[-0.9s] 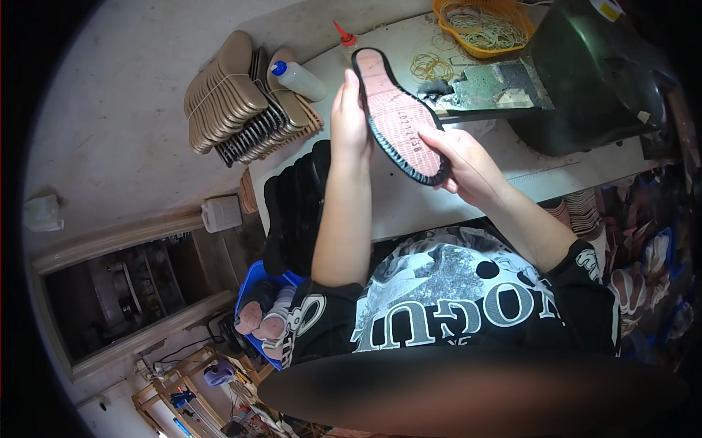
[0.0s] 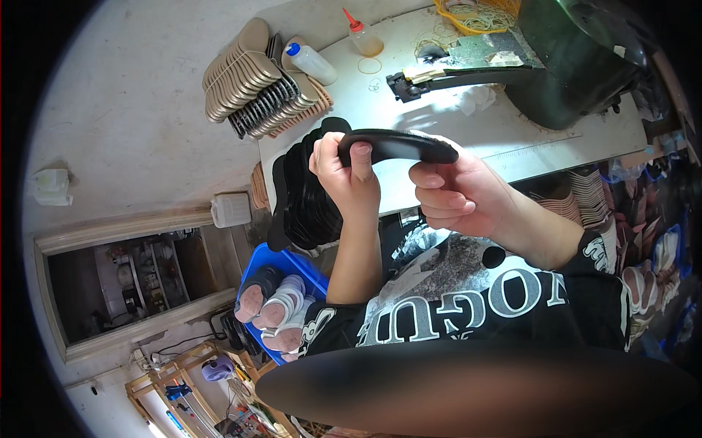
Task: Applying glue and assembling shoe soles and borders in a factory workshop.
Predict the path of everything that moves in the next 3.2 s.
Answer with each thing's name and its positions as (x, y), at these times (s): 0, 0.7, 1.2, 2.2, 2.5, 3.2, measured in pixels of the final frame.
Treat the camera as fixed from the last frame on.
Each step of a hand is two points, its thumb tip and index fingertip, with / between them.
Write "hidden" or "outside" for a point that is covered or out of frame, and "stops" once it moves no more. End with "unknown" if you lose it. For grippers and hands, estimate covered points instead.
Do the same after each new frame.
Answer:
pink insole with black folded border: (397, 143) (388, 139) (332, 138) stops
pink insole with black backing and wide border: (335, 127) (349, 167) (381, 153) (423, 110) (423, 112) (431, 85)
left hand: (363, 143)/(356, 151) (347, 200)/(328, 184) (423, 199)/(426, 193) (418, 124)/(430, 125) (431, 95)/(400, 83) (417, 46)/(393, 54)
right hand: (425, 137)/(443, 182) (423, 182)/(410, 155) (410, 150)/(393, 169) (443, 128)/(461, 141) (436, 126)/(438, 131) (454, 91)/(442, 94)

